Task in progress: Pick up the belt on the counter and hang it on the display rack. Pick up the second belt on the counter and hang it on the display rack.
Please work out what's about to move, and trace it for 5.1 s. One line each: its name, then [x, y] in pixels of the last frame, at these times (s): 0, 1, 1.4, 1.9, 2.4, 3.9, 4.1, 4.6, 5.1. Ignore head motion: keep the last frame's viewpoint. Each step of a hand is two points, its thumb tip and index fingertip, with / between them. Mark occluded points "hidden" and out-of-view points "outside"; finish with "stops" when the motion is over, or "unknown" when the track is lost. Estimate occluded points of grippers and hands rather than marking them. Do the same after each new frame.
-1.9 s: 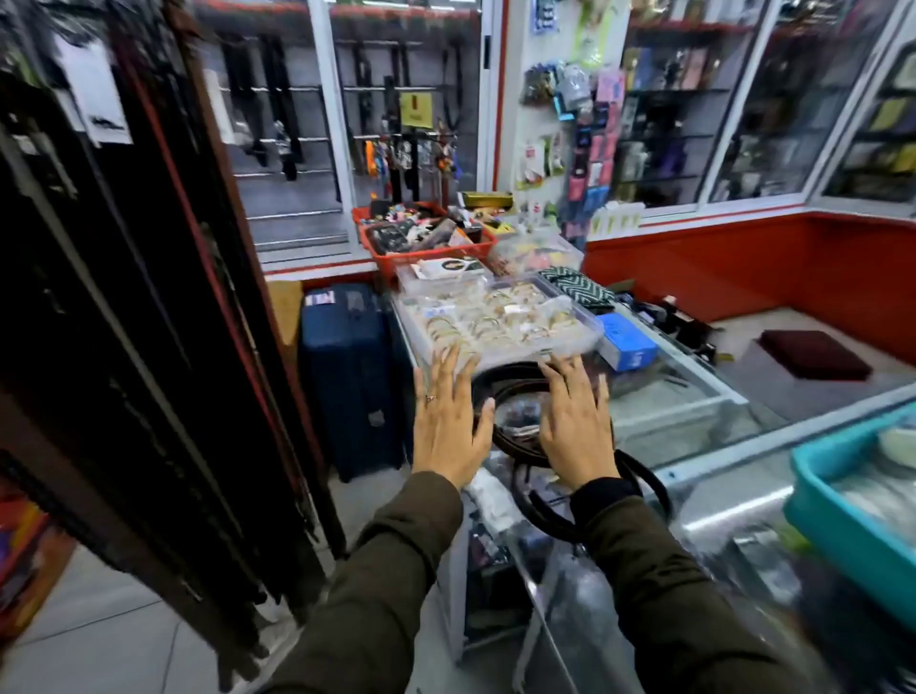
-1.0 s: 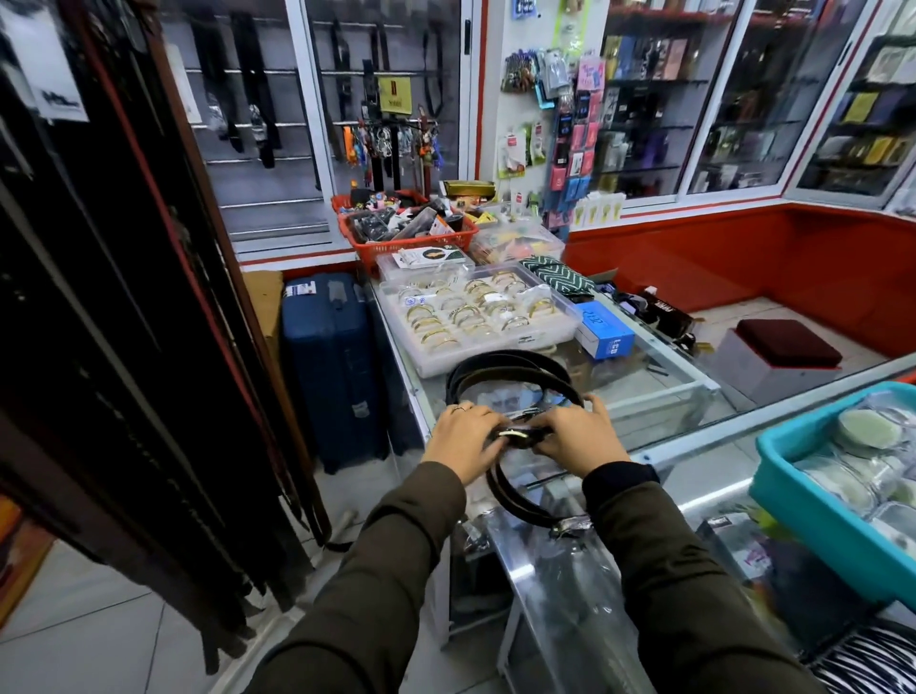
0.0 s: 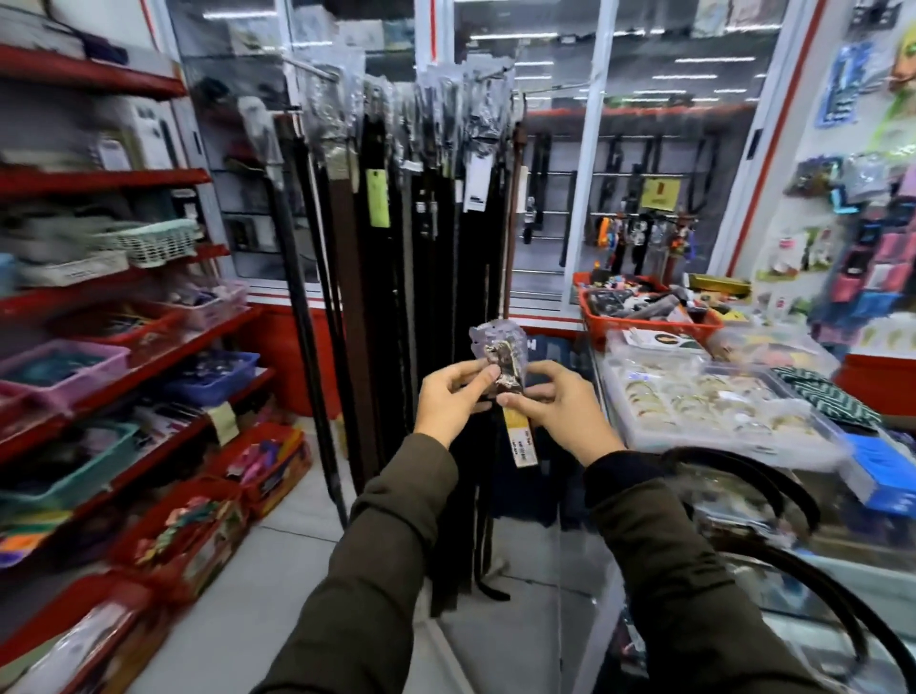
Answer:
dark belt with silver buckle and yellow tag: [504, 415] [317, 285] [287, 263] [293, 268] [326, 322] stops
brown belt with silver buckle and yellow tag: [801, 608] hidden hidden hidden hidden [796, 618] [774, 618] [650, 544] [501, 482]
left hand: [493, 371]/[490, 364] [298, 127]/[297, 118] [266, 95]/[270, 92] [288, 118]/[293, 119] [333, 208]/[315, 157] [763, 665]/[763, 647] [727, 634]/[730, 628] [606, 457]/[604, 434] [487, 387]/[489, 383]
right hand: [500, 399]/[516, 375] [325, 134]/[324, 137] [292, 107]/[288, 107] [311, 128]/[309, 131] [374, 210]/[387, 179] outside/[799, 675] outside/[776, 684] [624, 507]/[629, 500] [501, 408]/[508, 420]

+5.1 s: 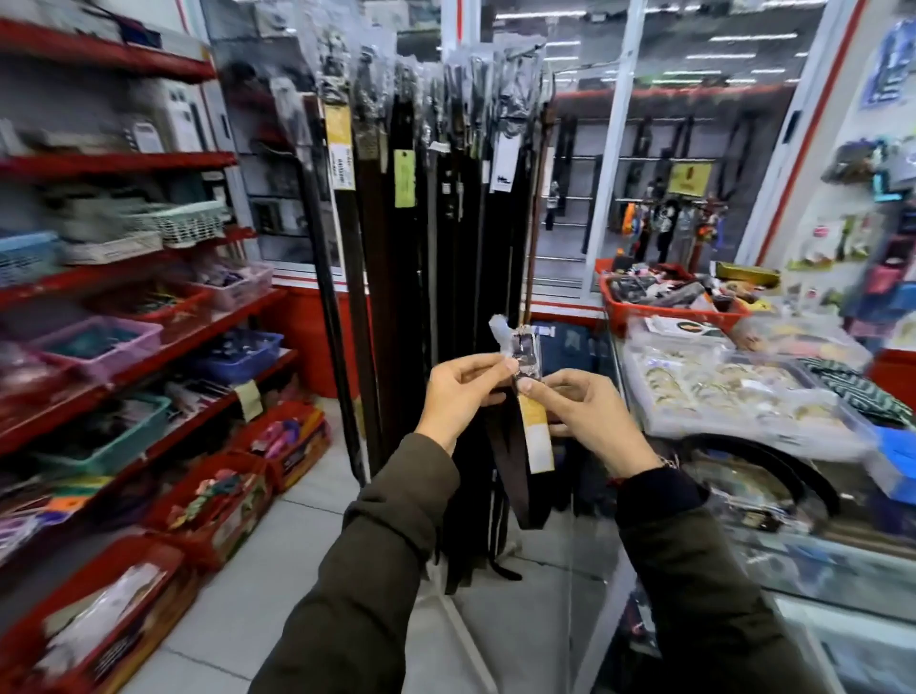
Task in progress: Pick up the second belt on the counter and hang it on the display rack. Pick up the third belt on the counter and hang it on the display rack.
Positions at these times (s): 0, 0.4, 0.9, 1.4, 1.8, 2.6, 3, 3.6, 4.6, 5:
brown belt with silver buckle and yellow tag: [521, 451] [477, 434] [406, 330] [344, 262] [349, 264] [370, 256] stops
black belt with plastic-wrapped buckle: [751, 479] [751, 479] [751, 479] [751, 479] [751, 479] [751, 479] [751, 479] [748, 477] [738, 501] [714, 480]
left hand: [509, 363]/[511, 359] [451, 303]/[453, 298] [376, 172]/[373, 163] [303, 49]/[301, 52] [318, 78]/[319, 89] [452, 245]/[443, 203] [560, 345]/[556, 312] [721, 484]/[720, 453] [694, 497]/[695, 489] [661, 422]/[657, 384]
right hand: [522, 382]/[529, 394] [478, 332]/[480, 333] [400, 192]/[404, 184] [331, 81]/[335, 77] [342, 102]/[338, 103] [487, 231]/[502, 188] [594, 341]/[610, 308] [762, 509]/[769, 482] [745, 532]/[738, 521] [697, 463]/[701, 463]

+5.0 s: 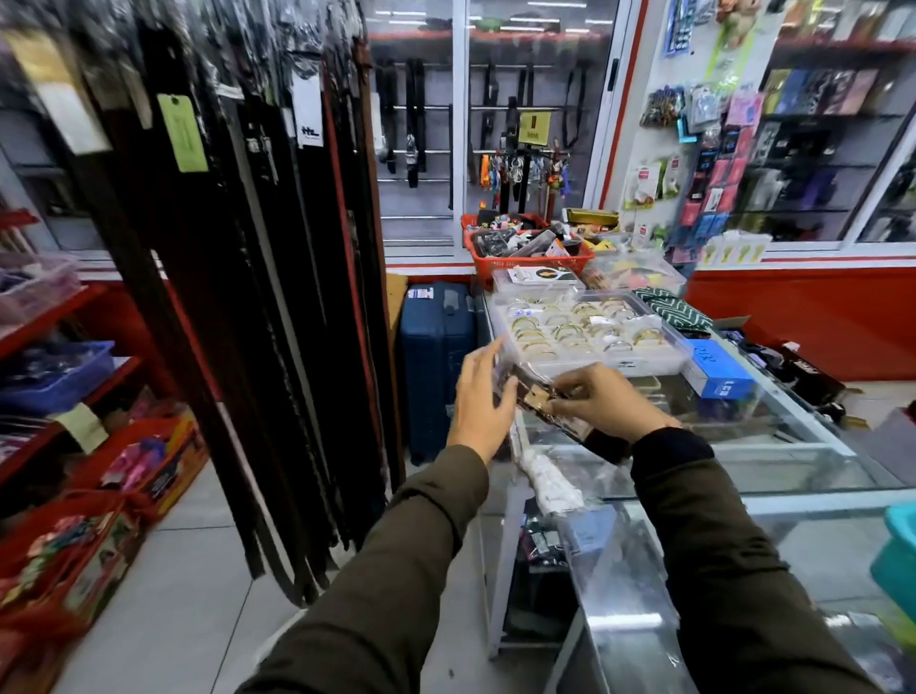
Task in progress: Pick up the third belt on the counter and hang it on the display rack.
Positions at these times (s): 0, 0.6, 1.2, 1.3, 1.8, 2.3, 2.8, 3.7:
black belt with plastic-wrapped buckle: [565, 419] [409, 415] [299, 332] [300, 301] [324, 173] [341, 191] [294, 162] [294, 162]
left hand: [513, 376]/[507, 340] [386, 324]/[384, 321] [303, 198]/[308, 195] [300, 166]/[301, 159] [306, 3]/outside [309, 30]/[301, 27] [315, 66]/[301, 6] [19, 59]/outside
right hand: [548, 408]/[553, 407] [410, 335]/[413, 331] [337, 232]/[337, 211] [338, 194]/[338, 172] [341, 22]/[353, 2] [342, 48]/[348, 32] [323, 92]/[322, 16] [127, 130]/[109, 30]

